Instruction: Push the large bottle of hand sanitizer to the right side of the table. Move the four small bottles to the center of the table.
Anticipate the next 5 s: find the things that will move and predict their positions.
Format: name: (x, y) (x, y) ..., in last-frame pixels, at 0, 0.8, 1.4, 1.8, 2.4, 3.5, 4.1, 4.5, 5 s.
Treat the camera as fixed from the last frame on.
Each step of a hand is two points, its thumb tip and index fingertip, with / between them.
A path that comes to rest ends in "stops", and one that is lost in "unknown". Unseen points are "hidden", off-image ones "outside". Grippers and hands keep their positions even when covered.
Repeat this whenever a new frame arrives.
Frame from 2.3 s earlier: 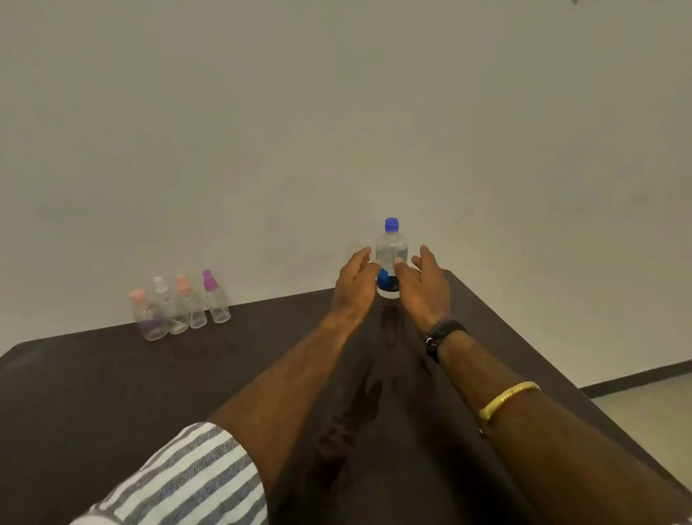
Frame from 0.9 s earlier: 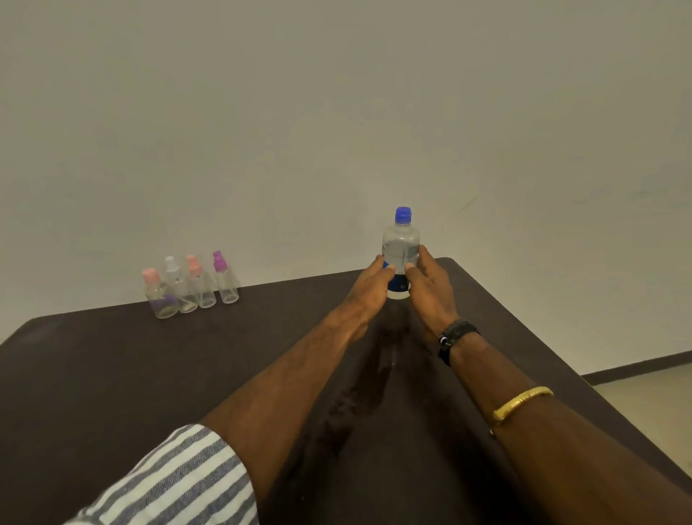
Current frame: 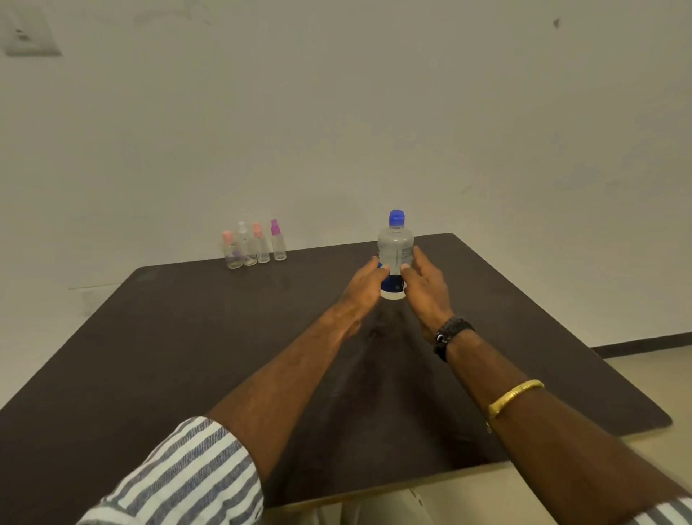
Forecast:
large hand sanitizer bottle: (395, 257) (388, 278) stops
blue bottle cap: (397, 219) (387, 241) stops
left hand: (386, 271)/(395, 262) (379, 295)/(383, 281) (353, 276)/(333, 251) (315, 264)/(288, 229) (272, 268)/(237, 233) (246, 254)/(212, 240) (252, 254)/(231, 240) (250, 256)/(237, 247) (259, 256)/(245, 246)
right hand: (403, 269)/(398, 246) (398, 291)/(394, 268) (381, 258)/(393, 228) (332, 260)/(341, 217) (279, 267)/(295, 224) (270, 249)/(286, 230) (256, 246)/(270, 235) (257, 249)/(264, 237) (265, 249)/(273, 238)

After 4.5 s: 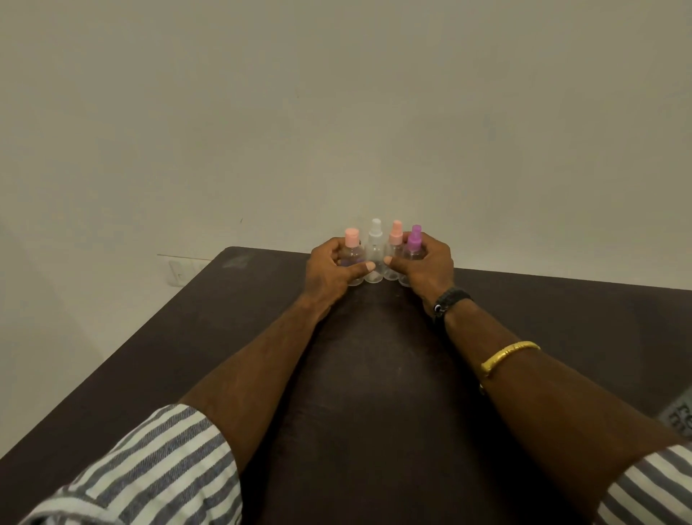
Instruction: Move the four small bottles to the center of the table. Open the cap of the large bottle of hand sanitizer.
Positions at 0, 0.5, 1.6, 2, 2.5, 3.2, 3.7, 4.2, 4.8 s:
bunch of small clear bottles: (384, 254) (405, 266) (375, 373) (377, 380) (382, 379) (391, 422) stops
small clear spray bottle (purple-capped): (413, 259) (438, 273) (422, 378) (428, 384) (451, 384) (457, 397) stops
purple spray cap with tube: (415, 236) (442, 248) (424, 339) (432, 346) (453, 345) (461, 354) stops
left hand: (372, 268)/(354, 248) (389, 277)/(370, 254) (360, 387)/(339, 348) (361, 396)/(338, 356) (363, 403)/(329, 352) (377, 369)/(322, 305) (462, 347)/(416, 295) (637, 361)/(586, 316) outside
right hand: (383, 259)/(396, 241) (401, 267)/(416, 251) (382, 375)/(401, 346) (386, 385)/(408, 337) (408, 396)/(433, 341) (429, 384)/(472, 309) (507, 368)/(549, 297) (674, 376)/outside outside

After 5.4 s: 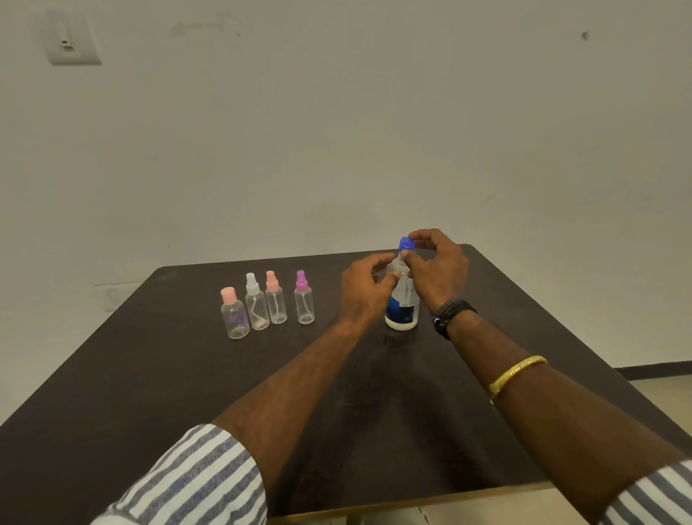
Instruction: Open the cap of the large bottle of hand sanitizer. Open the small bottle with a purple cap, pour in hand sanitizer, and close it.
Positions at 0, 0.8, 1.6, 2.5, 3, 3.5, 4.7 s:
blue bottle cap: (407, 245) (439, 303) (437, 329) stops
small clear spray bottle (purple-capped): (304, 302) (304, 302) (304, 302) (304, 302) (304, 302) (306, 304) (334, 321)
purple spray cap with tube: (302, 279) (302, 279) (302, 279) (302, 279) (302, 279) (303, 284) (336, 293)
left hand: (398, 270)/(389, 253) (390, 291)/(377, 271) (381, 296)/(368, 277) (316, 299)/(311, 292) (308, 305)/(286, 288) (315, 307)/(305, 292) (344, 321)/(333, 307)
right hand: (406, 250)/(410, 237) (434, 305)/(434, 301) (434, 307)/(435, 295) (361, 295)/(359, 290) (332, 304)/(331, 286) (322, 302)/(318, 290) (329, 301)/(334, 285)

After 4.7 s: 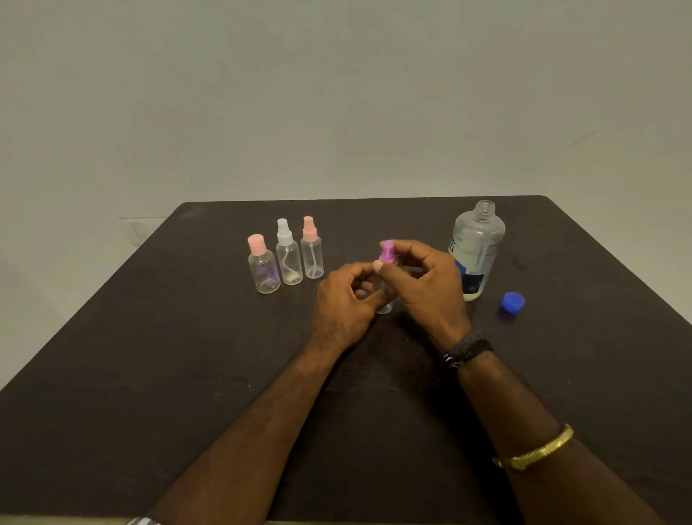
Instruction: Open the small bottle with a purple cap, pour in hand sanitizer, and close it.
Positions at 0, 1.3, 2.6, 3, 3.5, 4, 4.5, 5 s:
small clear spray bottle (purple-capped): (384, 287) (378, 285) (378, 280) (380, 283) (386, 287) (401, 295) stops
purple spray cap with tube: (388, 252) (394, 256) (446, 272) (431, 299) (427, 304) (433, 309) stops
left hand: (395, 287)/(381, 268) (391, 287)/(382, 261) (384, 285)/(372, 262) (387, 291)/(375, 268) (394, 296)/(379, 274) (407, 304)/(394, 281) (406, 307)/(395, 280) (409, 300)/(396, 268)
right hand: (379, 262)/(386, 243) (378, 265)/(394, 221) (437, 268)/(441, 264) (421, 294)/(431, 291) (422, 301)/(431, 296) (437, 274)/(450, 273) (448, 251)/(508, 220) (446, 255)/(492, 215)

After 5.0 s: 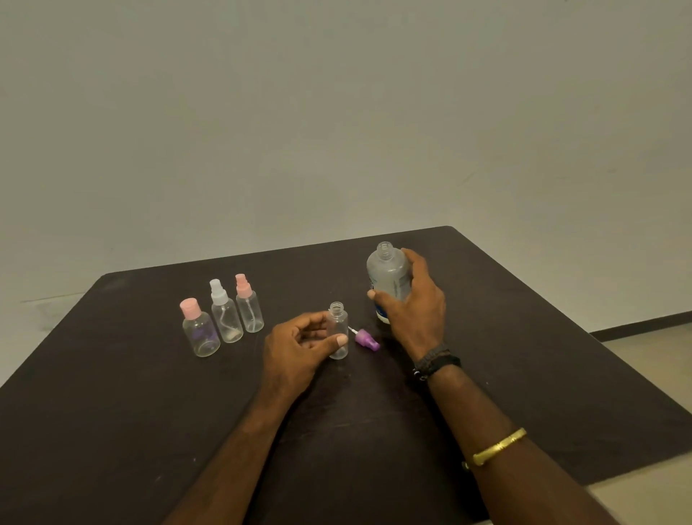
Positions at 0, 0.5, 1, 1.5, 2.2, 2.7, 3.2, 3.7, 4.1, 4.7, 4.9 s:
right hand: (371, 290)/(401, 251) (372, 302)/(387, 253) (371, 305)/(377, 258) (374, 298)/(379, 258) (381, 292)/(379, 253) (388, 288)/(380, 251) (390, 287)/(382, 249) (392, 285)/(383, 248) stops

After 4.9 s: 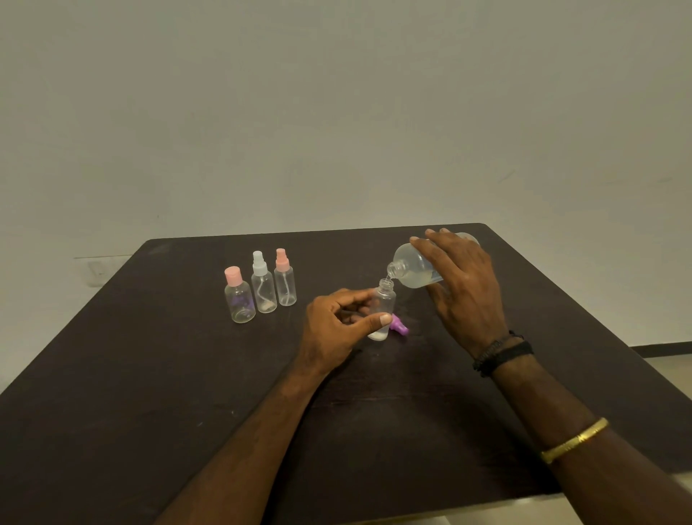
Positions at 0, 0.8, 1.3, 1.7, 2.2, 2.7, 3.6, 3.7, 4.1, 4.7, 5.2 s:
right hand: (431, 276)/(423, 236) (431, 274)/(423, 235) (433, 275)/(422, 234) (434, 276)/(421, 236) (435, 278)/(421, 237) (434, 278)/(421, 237) (433, 279)/(421, 238) (433, 280)/(421, 239) (433, 279)/(421, 238) (432, 282)/(422, 240) (414, 288)/(429, 241)

